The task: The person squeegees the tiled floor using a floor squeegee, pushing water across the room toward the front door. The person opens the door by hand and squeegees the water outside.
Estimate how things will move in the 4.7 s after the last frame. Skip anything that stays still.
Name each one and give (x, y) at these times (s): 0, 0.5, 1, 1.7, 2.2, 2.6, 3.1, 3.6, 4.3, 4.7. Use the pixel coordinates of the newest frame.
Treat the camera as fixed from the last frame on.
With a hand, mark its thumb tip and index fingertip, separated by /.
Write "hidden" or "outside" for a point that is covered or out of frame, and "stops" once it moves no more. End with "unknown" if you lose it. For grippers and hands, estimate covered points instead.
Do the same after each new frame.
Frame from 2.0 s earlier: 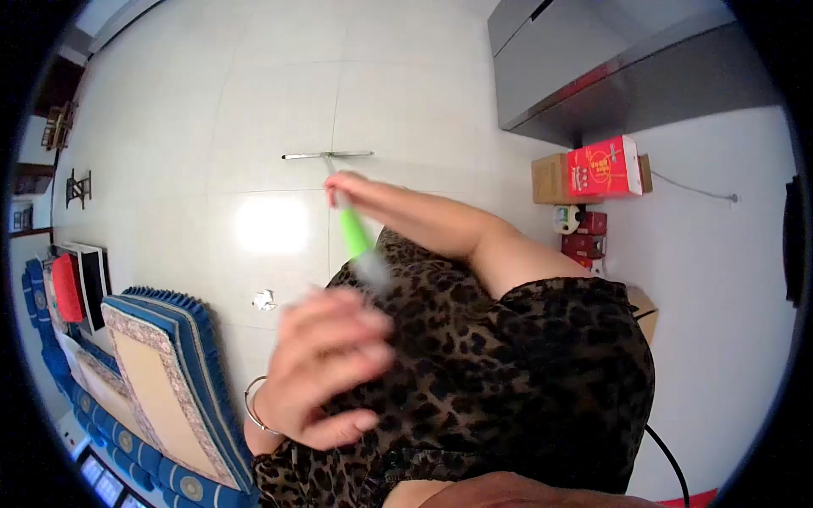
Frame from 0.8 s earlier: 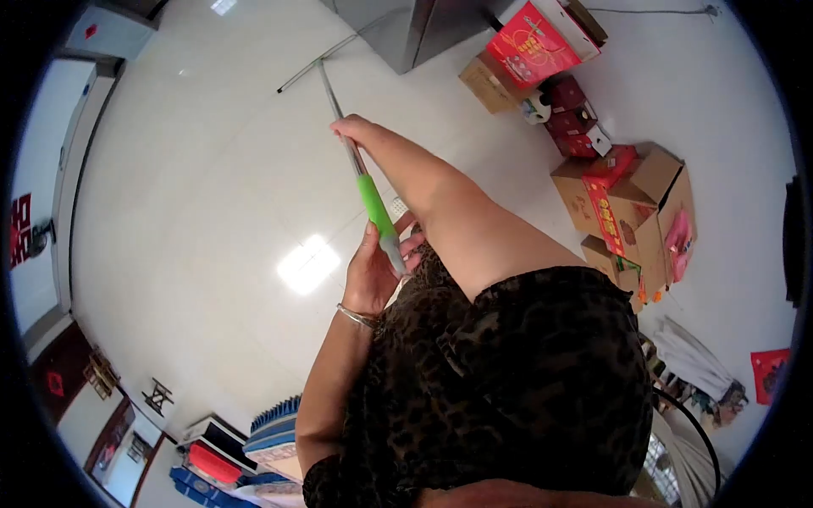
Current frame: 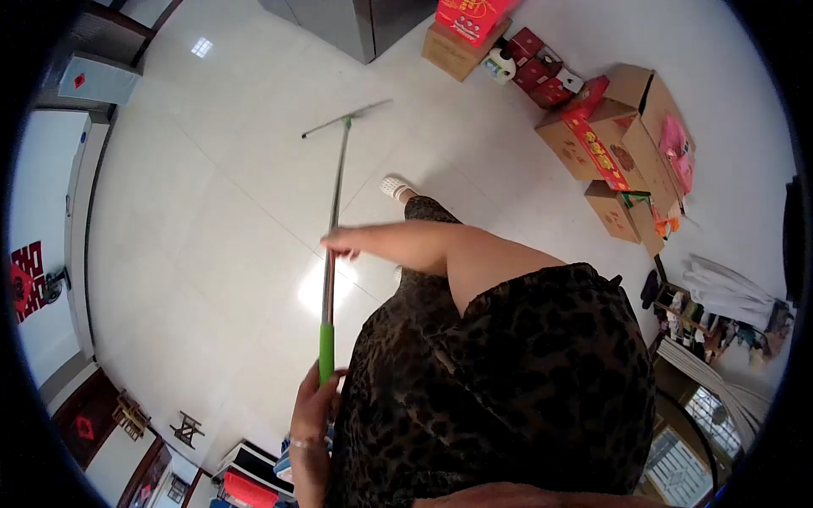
floor squeegee with green grip: (330, 267) (360, 252) (374, 149) (330, 364) (463, 274) (530, 204) (441, 364) (420, 451) (581, 301) (548, 348)
left hand: (335, 381)/(330, 360) (321, 399)/(308, 360) (328, 202)/(334, 215) outside (427, 423)/(418, 426) (538, 261)/(535, 281) (428, 466)/(431, 465) outside (591, 357)/(588, 365) (550, 421)/(549, 427)
right hand: (325, 248)/(332, 257) (359, 218)/(360, 228) (381, 125)/(380, 133) (312, 361)/(315, 363) (436, 231)/(441, 238) (510, 178)/(513, 180) (421, 325)/(426, 329) (391, 429)/(397, 431) (567, 257)/(567, 261) (528, 303)/(529, 307)

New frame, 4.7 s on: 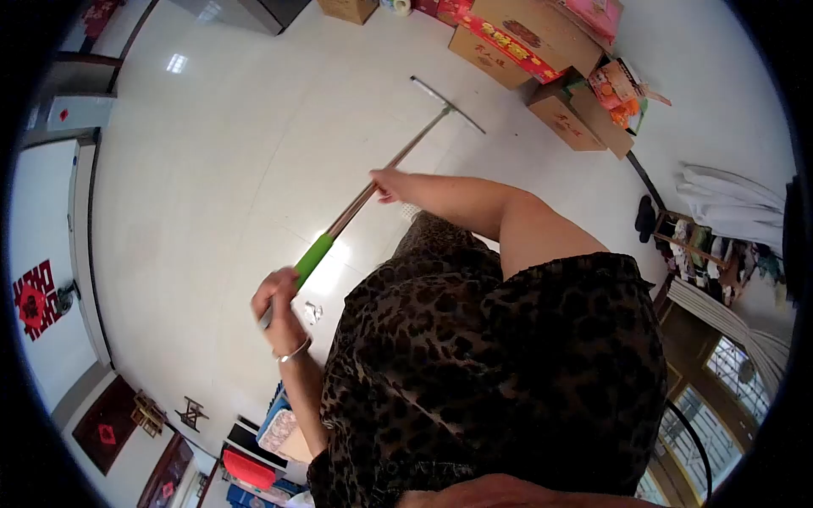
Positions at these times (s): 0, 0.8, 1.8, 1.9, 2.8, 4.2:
floor squeegee with green grip: (353, 210) (283, 317) (252, 371) (234, 339) (225, 379) (391, 424)
left hand: (287, 284)/(291, 297) (271, 393)/(278, 403) (254, 443)/(262, 445) (233, 406)/(240, 410) (211, 449)/(219, 456) (427, 479)/(434, 476)
right hand: (369, 179)/(372, 185) (290, 268)/(294, 270) (256, 330)/(258, 330) (239, 298)/(241, 299) (247, 360)/(250, 359) (396, 405)/(399, 397)

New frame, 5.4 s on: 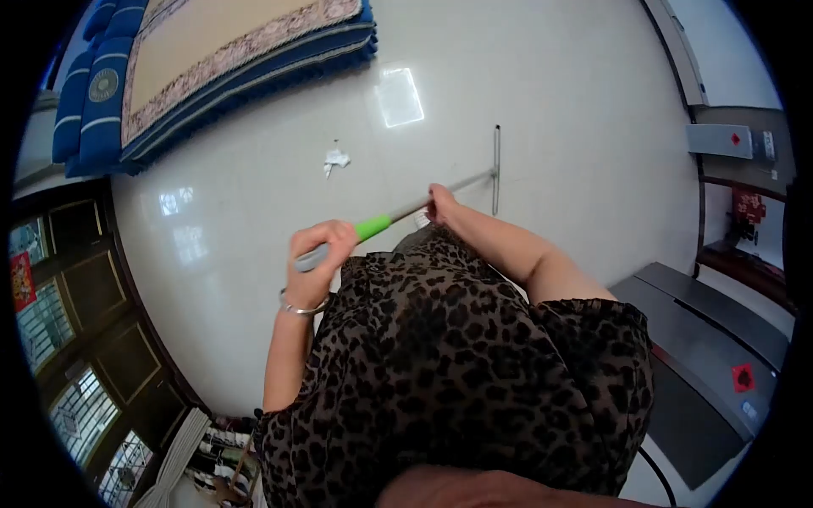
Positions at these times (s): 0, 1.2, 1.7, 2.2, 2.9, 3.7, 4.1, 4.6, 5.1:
floor squeegee with green grip: (406, 211) (223, 186) (143, 275) (193, 231) (135, 327) (279, 322) (211, 334) (137, 358) (212, 382)
left hand: (352, 240)/(340, 256) (151, 228)/(153, 233) (91, 344)/(96, 356) (126, 273)/(129, 277) (100, 380)/(104, 386) (217, 371)/(212, 371) (161, 378)/(159, 381) (107, 410)/(108, 411) (165, 406)/(167, 403)
right hand: (429, 189)/(430, 195) (273, 158)/(275, 160) (162, 261)/(169, 269) (247, 201)/(249, 207) (151, 306)/(157, 313) (327, 286)/(329, 292) (249, 297)/(252, 300) (149, 333)/(153, 338) (255, 353)/(254, 357)

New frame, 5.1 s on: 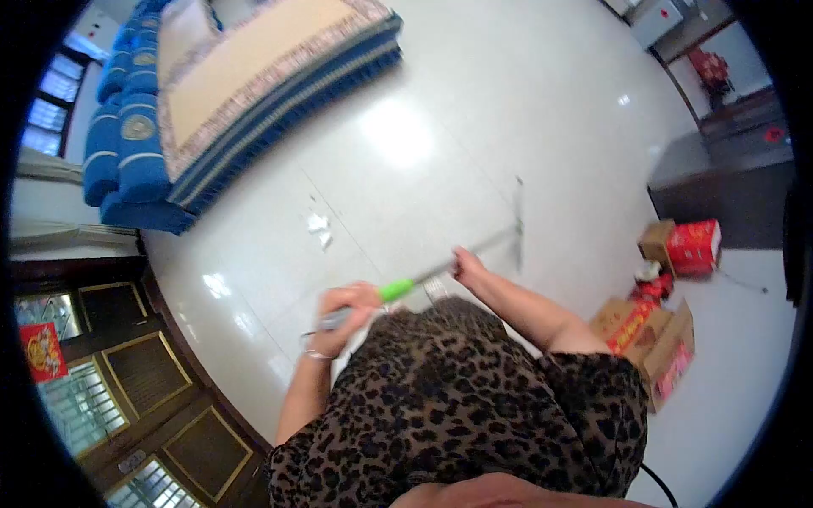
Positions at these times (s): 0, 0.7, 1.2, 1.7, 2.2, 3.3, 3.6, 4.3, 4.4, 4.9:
floor squeegee with green grip: (429, 273) (470, 281) (284, 355) (231, 387) (313, 370) (234, 352) (170, 350) (316, 448) (356, 452) (341, 451)
left hand: (373, 311)/(370, 315) (444, 302)/(440, 313) (228, 416)/(234, 423) (170, 478)/(181, 482) (209, 402)/(208, 406) (150, 387)/(150, 392) (110, 398)/(114, 403) (239, 481)/(229, 477) (294, 492)/(286, 490) (286, 488)/(275, 487)
right hand: (454, 245)/(454, 252) (483, 266)/(487, 270) (310, 315)/(313, 319) (236, 363)/(244, 371) (359, 334)/(356, 340) (273, 318)/(274, 324) (190, 318)/(191, 322) (361, 410)/(360, 412) (397, 415)/(395, 418) (378, 415)/(379, 417)

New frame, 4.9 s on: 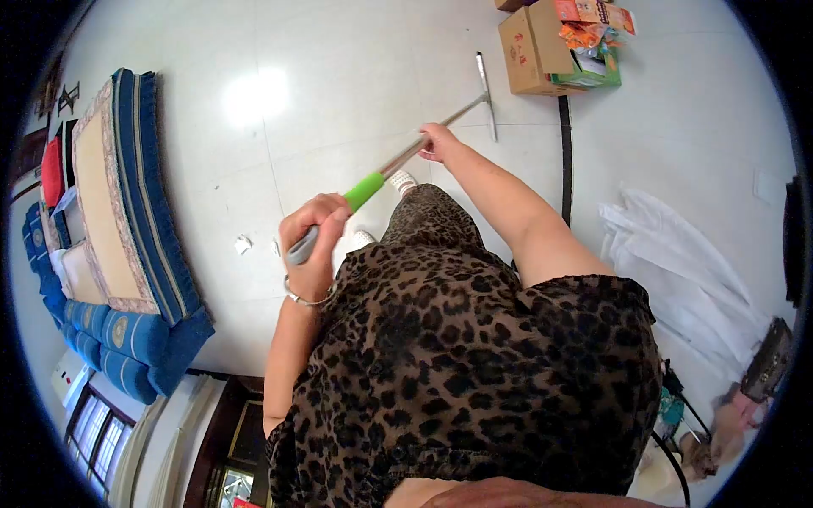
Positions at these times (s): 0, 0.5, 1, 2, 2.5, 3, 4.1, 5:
floor squeegee with green grip: (401, 159) (245, 319) (285, 339) (528, 244) (326, 349) (290, 394) (295, 487) outside
left hand: (343, 213)/(333, 235) (211, 426)/(218, 424) (220, 463)/(232, 465) (522, 303)/(516, 312) (292, 441)/(296, 440) (255, 479)/(259, 480) outside outside
right hand: (417, 129)/(422, 133) (249, 281)/(254, 281) (288, 288)/(293, 291) (524, 203)/(524, 207) (328, 299)/(331, 299) (291, 358)/(296, 358) (284, 424)/(287, 426) (237, 476)/(238, 477)

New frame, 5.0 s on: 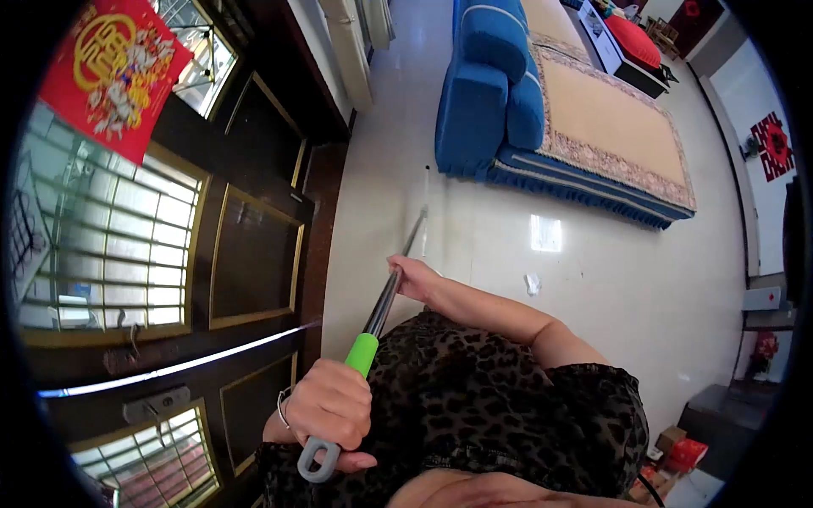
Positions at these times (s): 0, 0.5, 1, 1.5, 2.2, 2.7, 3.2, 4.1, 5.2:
floor squeegee with green grip: (384, 301) (335, 79) outside outside outside outside outside outside outside
left hand: (374, 455)/(352, 442) (309, 40)/(286, 52) outside outside outside outside outside outside outside
right hand: (389, 261)/(393, 265) (348, 103)/(351, 107) (376, 9)/(376, 12) outside outside outside outside outside outside

